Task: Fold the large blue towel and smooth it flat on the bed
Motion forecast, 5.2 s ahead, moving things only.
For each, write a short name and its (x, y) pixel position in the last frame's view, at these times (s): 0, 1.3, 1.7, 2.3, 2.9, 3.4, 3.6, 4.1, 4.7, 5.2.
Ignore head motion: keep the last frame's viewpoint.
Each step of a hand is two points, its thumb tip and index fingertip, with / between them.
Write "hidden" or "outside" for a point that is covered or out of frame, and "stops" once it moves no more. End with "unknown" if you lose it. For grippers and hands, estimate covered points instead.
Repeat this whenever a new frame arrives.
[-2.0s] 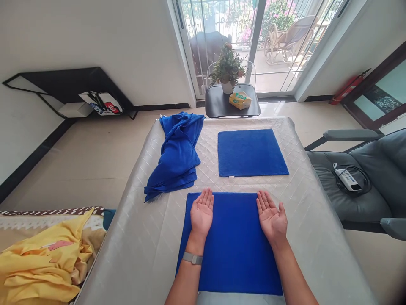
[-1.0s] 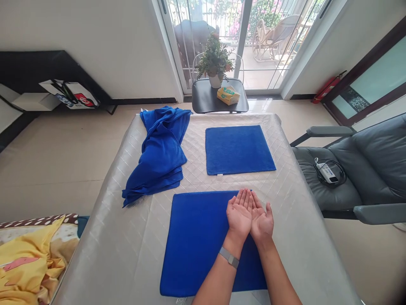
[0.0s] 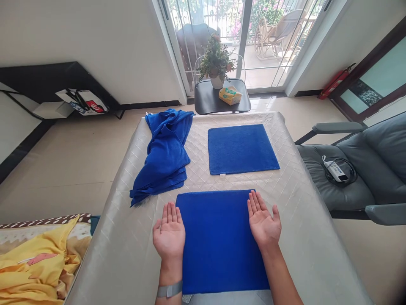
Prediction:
left hand: (164, 218)/(166, 204) (161, 251)/(166, 229) (233, 225)/(241, 212) (157, 257)/(166, 235) (233, 245)/(244, 232) (168, 271)/(179, 246) (147, 290)/(158, 261) (237, 268)/(249, 252) (169, 287)/(178, 260) (179, 279)/(191, 255)
right hand: (274, 204)/(259, 193) (279, 226)/(264, 212) (280, 235)/(264, 220) (282, 238)/(263, 222) (288, 257)/(268, 238) (287, 258)/(268, 238) (288, 259)/(269, 239) (291, 276)/(272, 257) (291, 276)/(272, 255) (289, 263)/(270, 243)

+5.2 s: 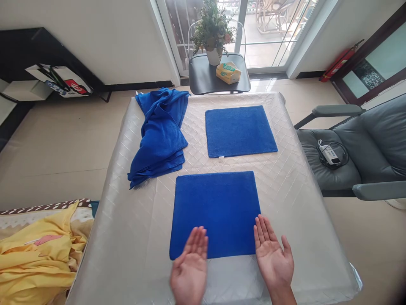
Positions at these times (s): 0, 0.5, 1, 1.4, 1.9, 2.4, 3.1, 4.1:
left hand: (183, 249)/(193, 230) (214, 222)/(223, 207) (155, 244)/(159, 224) (217, 208)/(223, 196) (196, 210)/(200, 196) (162, 225)/(166, 208) (193, 200)/(198, 186) (231, 179)/(238, 170)
right hand: (282, 233)/(266, 218) (276, 225)/(264, 212) (275, 220)/(264, 207) (270, 205)/(259, 194) (271, 206)/(260, 195) (270, 194)/(258, 184) (270, 190)/(257, 181) (269, 179)/(256, 171)

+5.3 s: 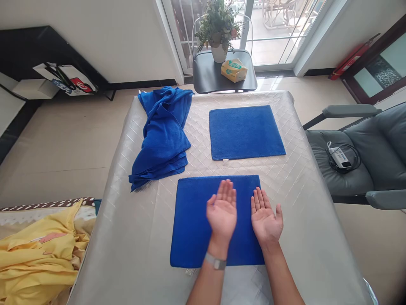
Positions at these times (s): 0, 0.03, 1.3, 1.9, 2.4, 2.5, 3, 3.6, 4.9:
left hand: (215, 194)/(222, 181) (224, 193)/(230, 181) (236, 189)/(239, 175) (191, 184)/(199, 174) (167, 190)/(161, 178) (177, 192)/(169, 179) (250, 179)/(248, 167) (171, 186)/(172, 173) (227, 181)/(230, 169)
right hand: (279, 202)/(265, 190) (279, 202)/(264, 190) (275, 182)/(261, 173) (277, 182)/(262, 172) (280, 182)/(263, 172) (281, 181)/(264, 170) (278, 178)/(265, 169) (279, 178)/(265, 169) (279, 189)/(265, 178)

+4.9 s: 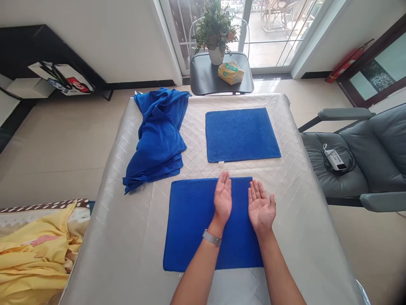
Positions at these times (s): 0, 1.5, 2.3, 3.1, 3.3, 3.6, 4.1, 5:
left hand: (222, 184)/(225, 172) (218, 181)/(219, 172) (173, 191)/(170, 180) (168, 204)/(173, 191) (153, 211)/(158, 198) (179, 222)/(178, 206) (213, 216)/(216, 202) (230, 230)/(241, 218)
right hand: (274, 192)/(260, 182) (269, 180)/(258, 172) (271, 193)/(260, 183) (271, 193)/(260, 182) (272, 193)/(260, 183) (270, 206)/(257, 195) (270, 206)/(258, 195) (272, 225)/(259, 213)

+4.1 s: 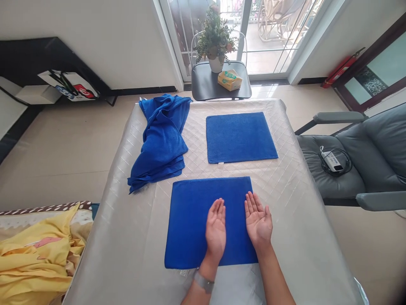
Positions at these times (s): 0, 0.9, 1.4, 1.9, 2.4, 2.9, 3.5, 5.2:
left hand: (212, 214)/(215, 201) (229, 226)/(240, 215) (161, 237)/(174, 218) (185, 251)/(196, 234) (219, 235)/(229, 222) (158, 246)/(164, 233) (219, 214)/(226, 204) unknown
right hand: (267, 204)/(255, 194) (270, 223)/(256, 211) (270, 224)/(257, 211) (274, 248)/(260, 233) (274, 247)/(261, 233) (273, 234)/(261, 219) (263, 215)/(254, 205) (265, 216)/(255, 205)

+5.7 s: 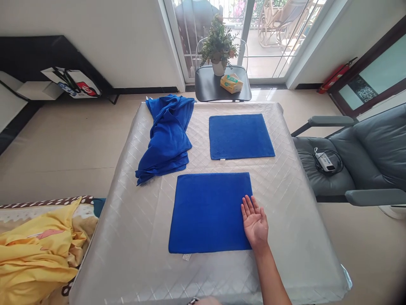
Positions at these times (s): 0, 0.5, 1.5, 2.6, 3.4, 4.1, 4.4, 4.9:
right hand: (261, 206)/(253, 197) (261, 202)/(252, 195) (258, 178)/(249, 172) stops

